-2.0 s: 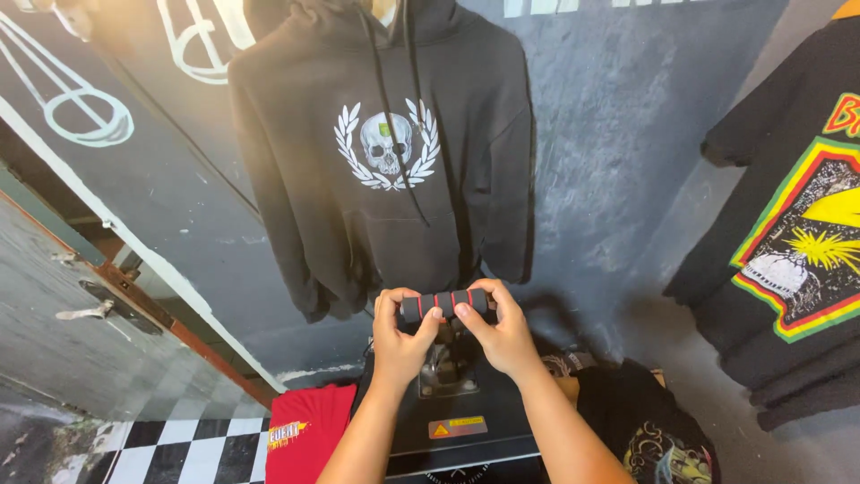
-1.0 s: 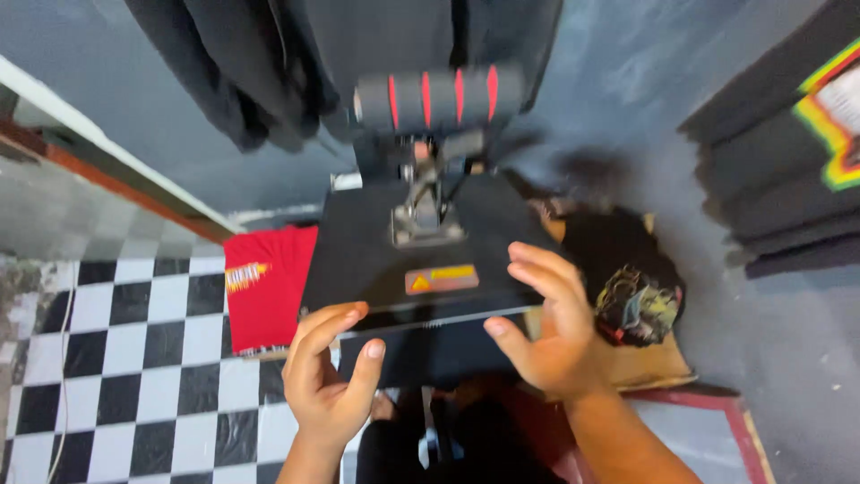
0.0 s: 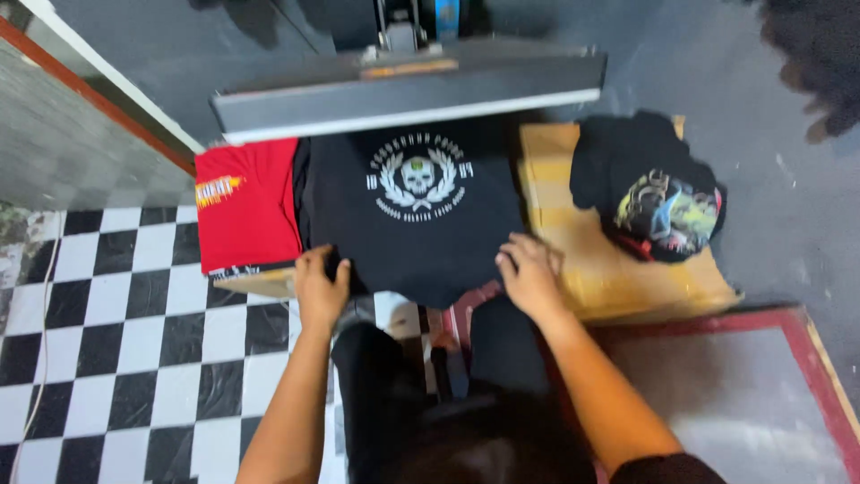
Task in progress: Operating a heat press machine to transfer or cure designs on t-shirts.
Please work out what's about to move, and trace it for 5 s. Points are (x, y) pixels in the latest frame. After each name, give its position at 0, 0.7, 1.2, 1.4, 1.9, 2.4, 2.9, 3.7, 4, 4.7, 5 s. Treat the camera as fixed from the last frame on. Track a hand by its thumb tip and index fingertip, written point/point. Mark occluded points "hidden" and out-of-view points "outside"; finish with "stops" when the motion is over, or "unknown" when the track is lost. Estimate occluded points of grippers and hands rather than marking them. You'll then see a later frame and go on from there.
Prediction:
black t-shirt with white skull and laurel print: (418, 181) (418, 179) (419, 177) (420, 176) (427, 244) stops
left hand: (346, 264)/(330, 249) (339, 268)/(318, 269) (329, 259)/(316, 268) (332, 261)/(315, 269) (331, 345)/(318, 344) (414, 255)/(407, 225) (407, 258)/(387, 226) (407, 300)/(387, 267) (409, 298)/(391, 268) (426, 291)/(411, 259) (418, 294)/(403, 261)
right hand: (499, 259)/(503, 248) (508, 243)/(524, 238) (509, 238)/(529, 236) (509, 238)/(529, 235) (525, 319)/(538, 315) (434, 270)/(437, 236) (432, 285)/(441, 244) (427, 291)/(423, 257) (440, 267)/(443, 242) (434, 268)/(429, 243) (421, 251)/(422, 219)

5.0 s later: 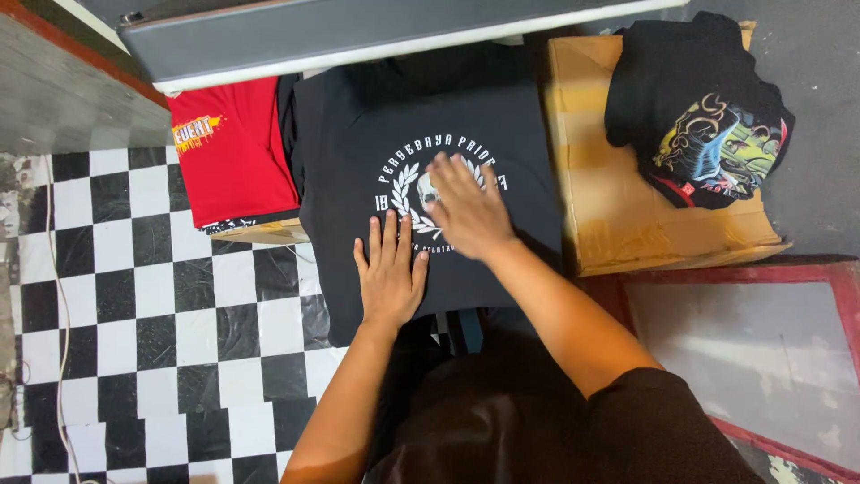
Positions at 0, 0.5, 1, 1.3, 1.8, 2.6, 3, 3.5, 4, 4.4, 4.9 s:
left hand: (424, 253)/(406, 216) (406, 203)/(387, 170) (398, 200)/(374, 167) (397, 199)/(376, 167) (383, 248)/(357, 214) (431, 246)/(399, 206) (378, 257)/(352, 222) (429, 233)/(422, 198) (393, 200)/(375, 166) (365, 250)/(340, 219) (330, 272)/(329, 282)
right hand: (426, 204)/(427, 166) (460, 235)/(462, 195) (424, 212)/(424, 172) (446, 171)/(470, 134) (477, 230)/(487, 193) (455, 248)/(458, 215) (485, 229)/(494, 189) (441, 260)/(440, 219) (434, 247)/(438, 204) (524, 230)/(535, 197) (571, 224)/(560, 222)

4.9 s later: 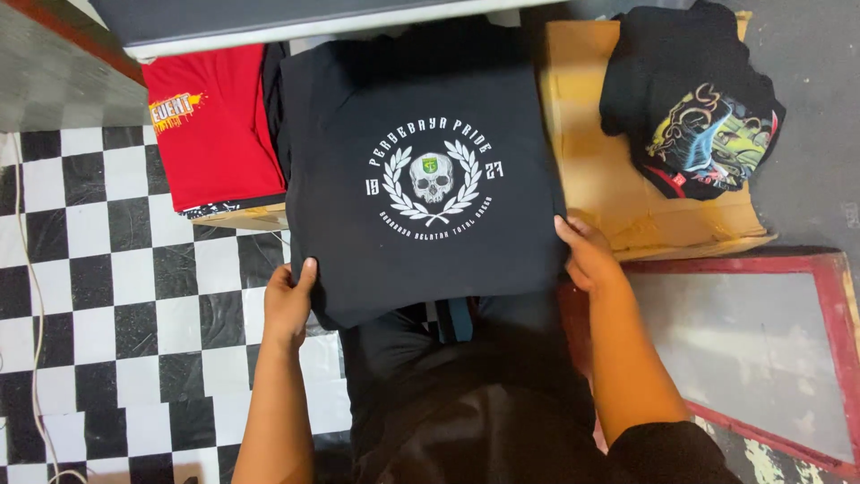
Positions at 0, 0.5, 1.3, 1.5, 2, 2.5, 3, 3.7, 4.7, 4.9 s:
black t-shirt with white skull and laurel print: (431, 180) (426, 187) (424, 188) (424, 184) (424, 187) (422, 185) (422, 190) (417, 135) (413, 107) (414, 115)
left hand: (314, 263)/(313, 272) (292, 275)/(293, 275) (342, 226)/(312, 194) (297, 214)/(268, 210) (279, 220)/(273, 228) (384, 212)/(366, 178) (357, 290)/(323, 251) (328, 255)/(304, 223) (333, 234)/(302, 203) (359, 230)/(316, 180)
right hand: (559, 215)/(548, 212) (563, 235)/(561, 217) (512, 185)/(536, 151) (565, 170)/(547, 172) (567, 189)/(580, 164) (456, 207)/(466, 167) (507, 273)/(529, 221) (518, 232)/(532, 194) (512, 205)/(528, 166) (493, 207)/(518, 165)

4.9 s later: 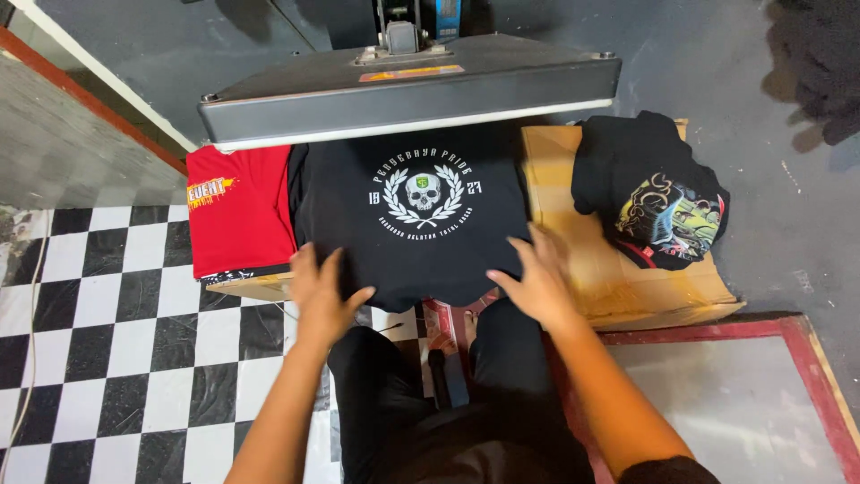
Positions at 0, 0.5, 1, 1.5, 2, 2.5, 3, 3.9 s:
black heat press with lever handle: (407, 59) (407, 59) (407, 59) (407, 59) (407, 59) (407, 59) (415, 88) (415, 137)
left hand: (371, 291)/(338, 246) (358, 281)/(336, 249) (430, 291)/(412, 251) (443, 228)/(429, 197) outside outside outside (371, 39)/outside
right hand: (492, 274)/(512, 238) (507, 262)/(528, 232) (449, 289)/(452, 246) (463, 223)/(463, 188) outside outside outside outside

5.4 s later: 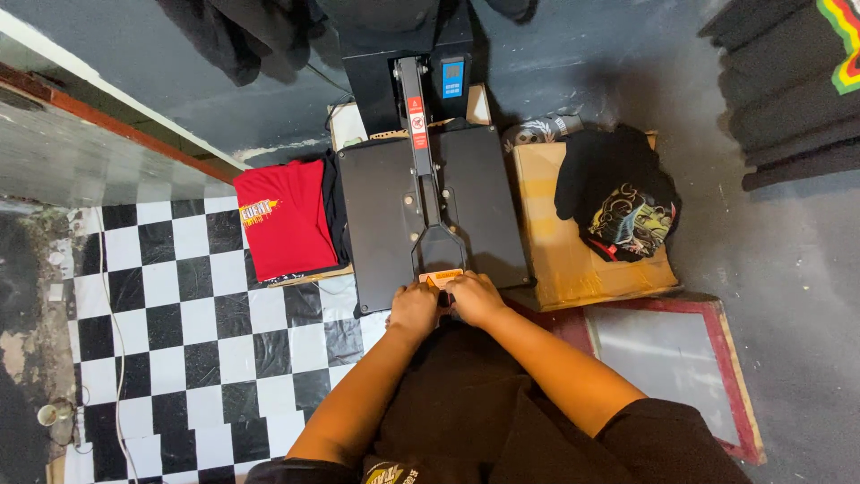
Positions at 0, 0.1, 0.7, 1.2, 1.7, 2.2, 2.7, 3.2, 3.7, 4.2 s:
black heat press with lever handle: (431, 208) (431, 206) (431, 208) (431, 209) (433, 208) (429, 204) (423, 194) (421, 164) (410, 161) (410, 161)
left hand: (432, 306)/(432, 297) (433, 307)/(432, 297) (431, 304)/(430, 296) (432, 305)/(431, 298) (433, 308)/(433, 295) (437, 311)/(430, 291) (416, 184)/(398, 149) (384, 37)/(350, 7) (407, 248)/(395, 227) (419, 288)/(413, 275)
right hand: (454, 309)/(451, 295) (455, 308)/(451, 295) (456, 307)/(449, 292) (455, 308)/(448, 294) (454, 306)/(447, 291) (458, 308)/(452, 292) (440, 167)/(441, 140) (430, 28)/outside (456, 232)/(455, 207) (447, 275)/(445, 264)

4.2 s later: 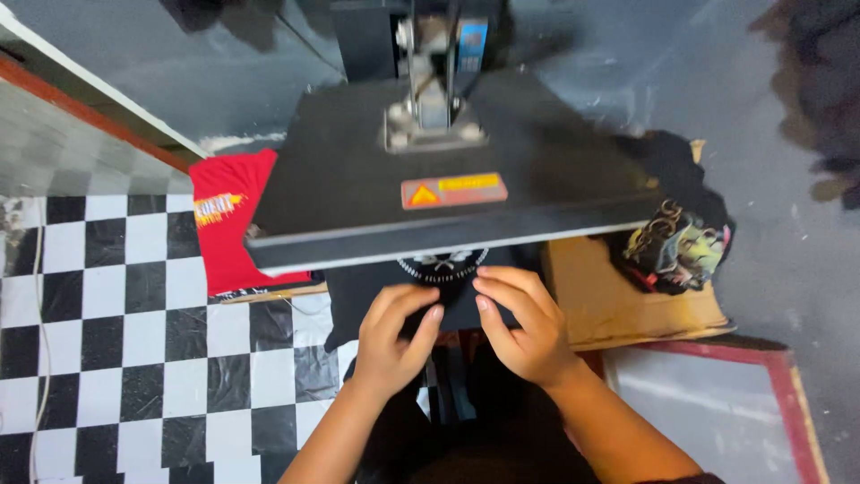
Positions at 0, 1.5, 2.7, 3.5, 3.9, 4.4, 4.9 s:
black t-shirt with white skull and laurel print: (441, 272) (447, 272) (453, 320) (454, 321) (452, 322) (454, 323) (458, 325)
left hand: (437, 313)/(430, 294) (357, 345)/(336, 343) (428, 338)/(410, 303) (423, 338)/(402, 304) (414, 338)/(397, 307) (452, 350)/(446, 315) (404, 355)/(383, 322)
right hand: (481, 296)/(481, 280) (527, 322)/(551, 307) (487, 334)/(500, 300) (470, 345)/(479, 314) (453, 383)/(449, 345) (466, 364)/(467, 330) (458, 370)/(467, 331)

